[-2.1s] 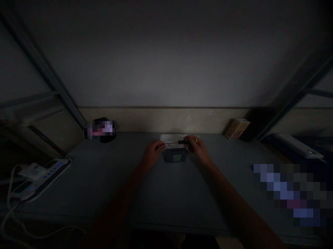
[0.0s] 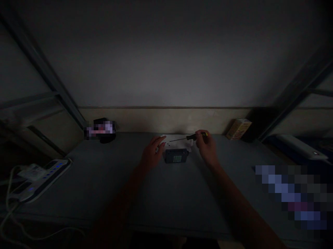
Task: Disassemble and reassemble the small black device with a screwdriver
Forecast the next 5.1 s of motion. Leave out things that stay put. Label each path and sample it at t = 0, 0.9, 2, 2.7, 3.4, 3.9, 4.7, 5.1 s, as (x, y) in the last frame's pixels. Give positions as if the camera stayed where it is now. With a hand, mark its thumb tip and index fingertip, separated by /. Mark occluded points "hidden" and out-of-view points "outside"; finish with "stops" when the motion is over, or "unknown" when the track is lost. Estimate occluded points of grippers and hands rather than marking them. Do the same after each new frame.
black and yellow screwdriver: (191, 137) (206, 140) (200, 138) (187, 137) stops
left hand: (164, 144)/(167, 138) (176, 156)/(181, 150) (177, 157)/(183, 149) (159, 143)/(162, 140) (156, 144)/(160, 143) (166, 146)/(169, 145) stops
right hand: (197, 131)/(197, 134) (210, 130)/(211, 135) (200, 126)/(201, 134) (192, 131)/(189, 135) (188, 134)/(186, 140) (190, 131)/(187, 138) stops

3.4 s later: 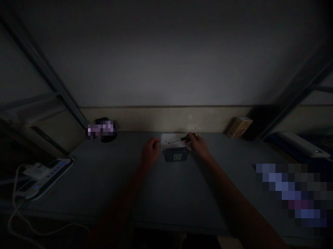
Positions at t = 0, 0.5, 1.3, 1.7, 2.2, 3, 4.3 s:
black and yellow screwdriver: (185, 139) (185, 138) (185, 137) (185, 138) (186, 136) (191, 137) (173, 138)
left hand: (157, 143)/(161, 142) (166, 145)/(169, 144) (166, 145)/(167, 145) (166, 146)/(169, 146) (165, 146)/(168, 140) (170, 154)/(172, 149) (171, 151)/(173, 150)
right hand: (188, 132)/(186, 138) (190, 130)/(187, 136) (190, 129)/(187, 136) (190, 130)/(187, 136) (191, 128)/(187, 134) (197, 127)/(194, 132) (168, 132)/(168, 135)

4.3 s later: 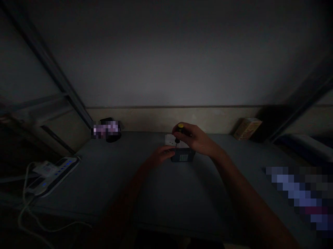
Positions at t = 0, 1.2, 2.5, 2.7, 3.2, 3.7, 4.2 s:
black and yellow screwdriver: (178, 138) (208, 137) (208, 138) (208, 138) (208, 138) (206, 138) (188, 140)
left hand: (175, 152)/(178, 151) (176, 152)/(176, 151) (182, 171)/(181, 153) (181, 163)/(182, 158) (179, 157)/(180, 161) (177, 153)/(178, 158) (165, 145)/(169, 149)
right hand: (174, 133)/(173, 135) (214, 129)/(210, 134) (215, 129)/(211, 134) (213, 129)/(210, 135) (213, 130)/(209, 135) (210, 130)/(207, 135) (191, 135)/(190, 140)

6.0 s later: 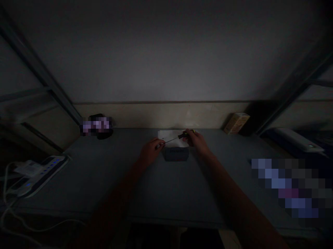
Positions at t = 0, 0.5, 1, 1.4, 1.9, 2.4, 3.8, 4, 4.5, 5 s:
black and yellow screwdriver: (182, 136) (181, 136) (182, 136) (182, 135) (183, 135) (182, 135) (181, 135) (182, 135) (182, 135) (197, 129)
right hand: (186, 128)/(183, 133) (185, 128)/(182, 133) (187, 128)/(184, 134) (186, 128)/(183, 133) (187, 128)/(184, 133) (186, 127)/(183, 134) (186, 127)/(183, 132) (186, 127)/(183, 132) (186, 127)/(183, 132) (206, 120)/(200, 125)

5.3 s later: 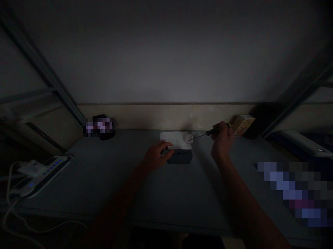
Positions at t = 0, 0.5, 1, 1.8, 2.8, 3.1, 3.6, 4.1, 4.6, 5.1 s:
black and yellow screwdriver: (211, 132) (211, 135) (208, 136) (207, 137) (202, 135) (195, 139) (187, 135) (181, 137) stops
left hand: (172, 151)/(173, 147) (175, 156)/(174, 150) (177, 158)/(174, 153) (177, 158)/(174, 153) (177, 158)/(175, 152) (177, 158)/(175, 152) (167, 145)/(171, 148) (158, 138)/(162, 143) (162, 141)/(162, 140) (161, 141)/(162, 141)
right hand: (223, 121)/(215, 127) (219, 123)/(214, 130) (217, 124)/(212, 131) (213, 125)/(211, 132) (203, 123)/(200, 127) (195, 127)/(192, 133) (191, 130)/(188, 134) (184, 133)/(182, 137) (185, 132)/(182, 134) (186, 132)/(182, 133)

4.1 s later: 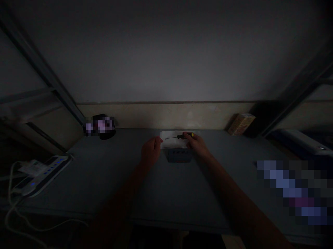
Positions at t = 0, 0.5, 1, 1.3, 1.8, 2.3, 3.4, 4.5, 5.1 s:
black and yellow screwdriver: (181, 136) (181, 136) (181, 136) (181, 136) (181, 135) (181, 135) (182, 136) (184, 136) (190, 131)
left hand: (158, 137)/(162, 142) (162, 140)/(162, 139) (161, 140)/(162, 140) (162, 140)/(162, 139) (161, 140)/(162, 139) (162, 140)/(162, 140) (162, 140)/(163, 141) (165, 143)/(165, 143) (164, 140)/(166, 141)
right hand: (184, 132)/(182, 136) (186, 131)/(183, 133) (186, 130)/(182, 132) (186, 130)/(182, 133) (186, 130)/(182, 132) (186, 130)/(182, 132) (187, 130)/(184, 133) (188, 129)/(185, 132) (196, 125)/(192, 128)

